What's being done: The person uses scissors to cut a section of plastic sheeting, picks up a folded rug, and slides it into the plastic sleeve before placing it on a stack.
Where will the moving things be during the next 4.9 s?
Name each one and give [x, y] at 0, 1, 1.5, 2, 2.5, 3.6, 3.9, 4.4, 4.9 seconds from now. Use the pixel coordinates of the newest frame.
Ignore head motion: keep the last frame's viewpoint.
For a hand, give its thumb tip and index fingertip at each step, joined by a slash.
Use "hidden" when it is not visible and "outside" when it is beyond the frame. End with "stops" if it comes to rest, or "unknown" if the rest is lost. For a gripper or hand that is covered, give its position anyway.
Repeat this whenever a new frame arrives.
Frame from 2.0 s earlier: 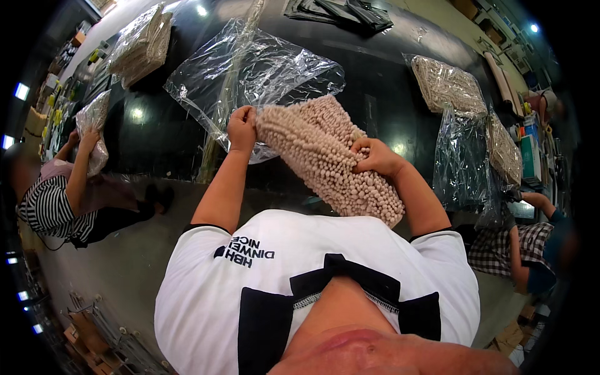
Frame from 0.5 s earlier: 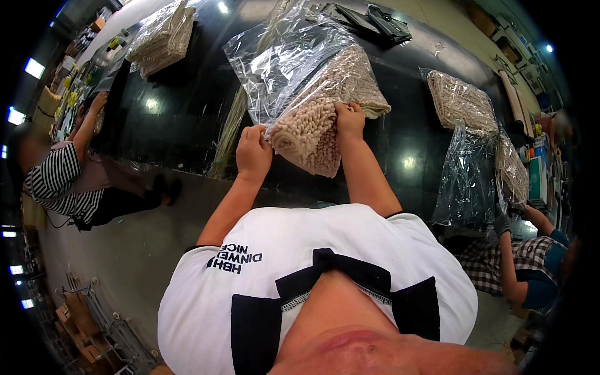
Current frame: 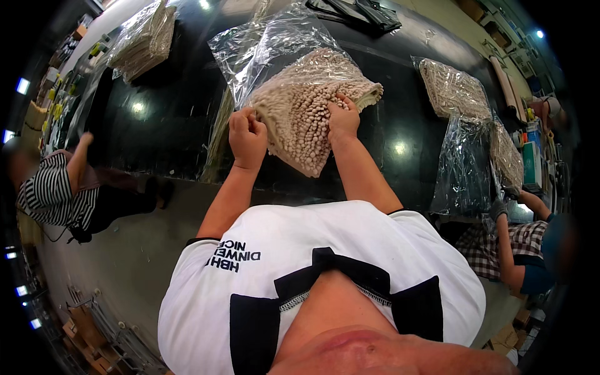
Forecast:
folded beige chenille rug: [311, 105] [324, 102] [312, 87] [289, 68] [287, 103] [301, 110] [309, 110] [323, 98] [323, 102]
clear plastic sleeve: [277, 58] [304, 72] [300, 60] [297, 57] [295, 88] [298, 105] [312, 106] [335, 112] [326, 128]
left hand: [256, 121]/[253, 112] [269, 131]/[267, 130] [265, 140]/[262, 139] [263, 148]/[260, 146] [326, 88]/[332, 70] [386, 166]/[383, 163] [405, 188]/[400, 184] [414, 201]/[416, 196] [283, 157]/[284, 160]
right hand: [329, 98]/[337, 92] [330, 120]/[313, 114] [300, 104]/[292, 98] [270, 80]/[267, 82] [256, 129]/[254, 133] [317, 144]/[311, 142] [318, 143]/[312, 139] [333, 122]/[326, 120] [314, 124]/[304, 119]

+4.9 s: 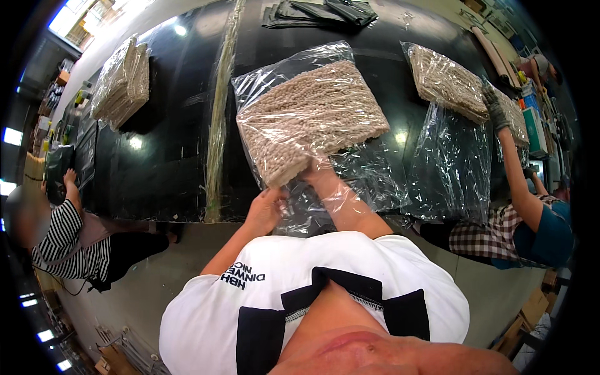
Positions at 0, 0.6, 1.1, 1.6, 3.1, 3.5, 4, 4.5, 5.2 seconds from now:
folded beige chenille rug: [309, 117] [286, 93] [285, 89] [277, 93] [306, 102] [338, 99] [330, 97] stops
clear plastic sleeve: [317, 145] [300, 125] [308, 117] [306, 119] [338, 157] [349, 150] [339, 147] stops
left hand: [278, 185]/[279, 187] [302, 209]/[303, 207] [302, 209]/[298, 206] [304, 211]/[301, 210] [258, 157]/[260, 149] [296, 148]/[297, 148] [283, 203]/[280, 196] [208, 225]/[207, 216] [170, 246]/[170, 243]
right hand: [304, 143]/[292, 140] [280, 111]/[277, 112] [321, 93]/[320, 90] [310, 84]/[312, 81] [401, 176]/[402, 173] [421, 194]/[428, 186] [407, 157]/[412, 141] [282, 182]/[282, 165] [211, 202]/[204, 189]

